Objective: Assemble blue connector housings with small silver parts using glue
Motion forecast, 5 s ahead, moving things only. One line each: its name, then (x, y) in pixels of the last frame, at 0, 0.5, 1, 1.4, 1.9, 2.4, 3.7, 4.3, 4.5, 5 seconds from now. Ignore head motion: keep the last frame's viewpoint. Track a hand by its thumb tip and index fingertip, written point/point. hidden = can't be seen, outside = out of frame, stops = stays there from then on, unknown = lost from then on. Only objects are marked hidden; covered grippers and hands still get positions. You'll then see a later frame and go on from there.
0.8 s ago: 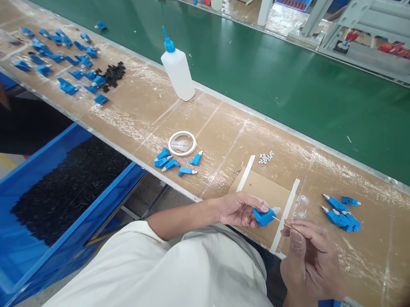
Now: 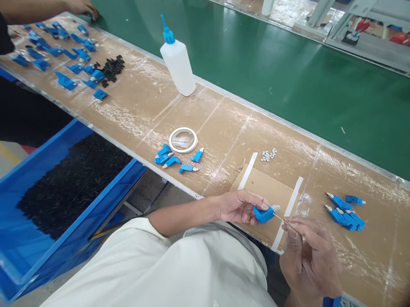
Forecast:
blue connector housing: (264, 214) (254, 194) (251, 172) (249, 166) (252, 174) (279, 206) (282, 216) (281, 214) (277, 212) (275, 207)
thin glue applicator stick: (281, 219) (271, 213) stops
small silver part: hidden hidden hidden (275, 149) (292, 183) (299, 208) (301, 221) (282, 213) (281, 211) hidden
left hand: (270, 210)/(266, 209) (256, 192)/(255, 191) (254, 178)/(256, 181) (252, 174)/(253, 176) (256, 179)/(256, 180) (275, 198)/(270, 200) (274, 202)/(270, 201) (281, 205)/(275, 206) stops
right hand: (291, 228)/(286, 229) (278, 218)/(275, 212) (282, 157)/(278, 158) (277, 154)/(273, 157) (294, 179)/(292, 180) (303, 212)/(299, 208) (307, 221)/(301, 219) (286, 215)/(282, 215) (283, 213)/(280, 214) (280, 212)/(278, 214)

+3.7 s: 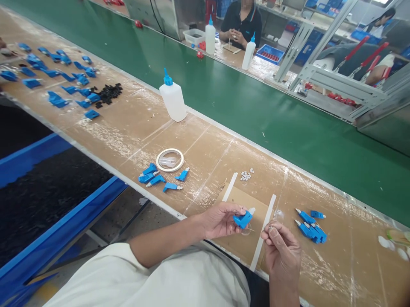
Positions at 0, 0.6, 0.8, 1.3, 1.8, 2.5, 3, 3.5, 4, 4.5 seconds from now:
blue connector housing: (243, 219) (244, 221) (243, 220) (244, 218) (250, 227) (261, 220) (272, 131) (196, 110) stops
blue connector housing: (317, 215) (317, 215) (317, 215) (317, 215) (317, 215) (317, 215) (317, 215) (316, 221) (315, 229) (313, 241)
small silver part: (267, 229) (253, 223) (252, 221) hidden hidden hidden hidden hidden hidden hidden
left hand: (246, 213)/(244, 214) (250, 215)/(248, 218) (251, 215)/(248, 218) (250, 217)/(247, 218) (257, 223)/(253, 226) (274, 217)/(262, 218) (262, 131)/(261, 132) (324, 230)/(324, 221) (319, 224)/(325, 219) (334, 254)/(316, 241)
right hand: (271, 229)/(268, 228) (255, 225)/(253, 226) (253, 223)/(252, 224) (251, 224)/(251, 225) (258, 230)/(257, 219) (283, 238)/(271, 214) unknown

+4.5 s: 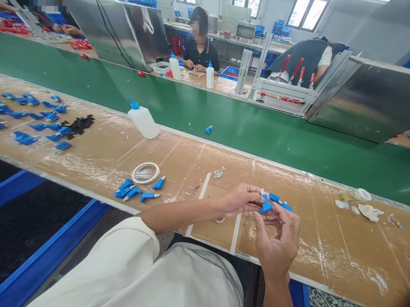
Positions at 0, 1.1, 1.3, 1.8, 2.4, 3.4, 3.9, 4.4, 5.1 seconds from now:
blue connector housing: (265, 204) (227, 198) (218, 189) (218, 188) (217, 185) (220, 203) (219, 203) (218, 204) (211, 194)
thin glue applicator stick: (222, 216) (222, 216) (222, 216) (217, 209) (215, 207) (222, 207) (215, 206) (214, 205) (215, 210)
left hand: (268, 203)/(264, 202) (220, 194)/(223, 195) (213, 185)/(219, 185) (213, 186)/(216, 185) (210, 188)/(210, 186) (211, 199)/(220, 200) (211, 201)/(217, 200) (208, 200)/(218, 201) (204, 193)/(209, 191)
right hand: (258, 214)/(271, 203) (233, 213)/(243, 197) (227, 215)/(232, 211) (218, 210)/(219, 211) (218, 210)/(216, 208) (226, 209)/(224, 212) (221, 209)/(218, 211) (219, 210)/(216, 210) (226, 211)/(226, 206)

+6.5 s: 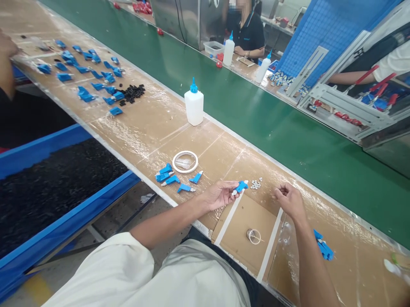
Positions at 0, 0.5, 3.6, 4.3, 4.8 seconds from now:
blue connector housing: (241, 187) (248, 188) (262, 196) (269, 211) (267, 210)
small silver part: (276, 188) (294, 209) hidden (273, 222) (271, 221)
left hand: (239, 186)/(241, 186) (247, 185)/(250, 185) (268, 201)/(267, 193) (270, 216)/(270, 203) (269, 216)/(270, 202)
right hand: (272, 188)/(275, 191) (299, 211)/(294, 207) unknown

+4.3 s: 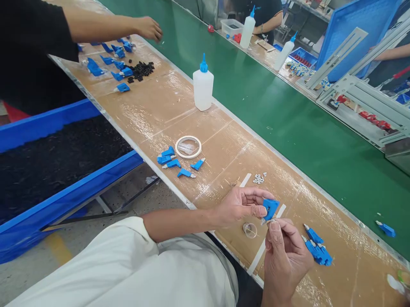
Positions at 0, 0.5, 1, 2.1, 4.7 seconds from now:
blue connector housing: (270, 208) (270, 207) (270, 208) (272, 220) (338, 182)
left hand: (271, 214)/(273, 200) (270, 214)/(273, 199) (271, 215)/(273, 200) (276, 226)/(279, 213) (333, 186)/(335, 188)

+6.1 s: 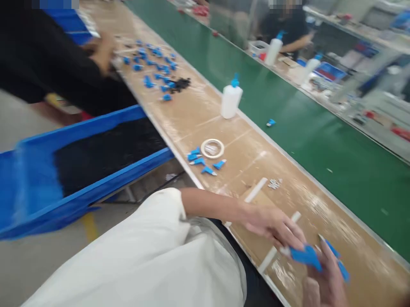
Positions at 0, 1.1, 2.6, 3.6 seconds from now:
blue connector housing: (305, 257) (294, 227) (278, 198) (274, 195)
thin glue applicator stick: hidden (273, 241) (265, 237) hidden
left hand: (300, 260)/(304, 253) (297, 237)/(300, 218) (282, 202)/(281, 204) (276, 198)/(276, 194)

